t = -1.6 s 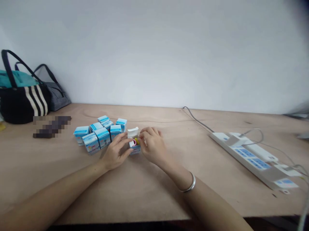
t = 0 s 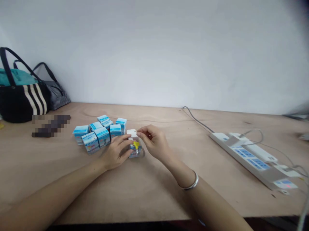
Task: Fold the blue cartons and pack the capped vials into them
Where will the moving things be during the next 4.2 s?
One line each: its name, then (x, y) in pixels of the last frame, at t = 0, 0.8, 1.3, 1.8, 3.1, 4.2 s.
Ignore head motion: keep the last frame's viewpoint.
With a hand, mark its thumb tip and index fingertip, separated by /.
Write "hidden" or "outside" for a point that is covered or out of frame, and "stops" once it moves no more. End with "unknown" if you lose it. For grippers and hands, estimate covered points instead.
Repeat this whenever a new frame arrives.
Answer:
yellow-capped vial: (137, 147) (125, 163) (132, 138) (140, 136) hidden hidden
right hand: (139, 132)/(138, 134) (136, 164)/(133, 166) (139, 139)/(141, 145) (143, 129)/(144, 138) (146, 129)/(144, 134) (139, 144)/(137, 145)

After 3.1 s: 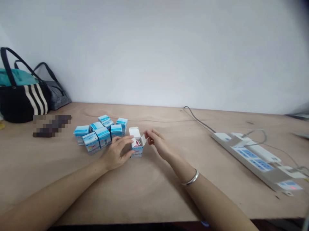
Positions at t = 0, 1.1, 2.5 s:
small blue and white carton: (137, 147) (136, 147) (126, 139)
right hand: (147, 129)/(145, 135) (139, 145)/(138, 145) (110, 147)/(109, 115)

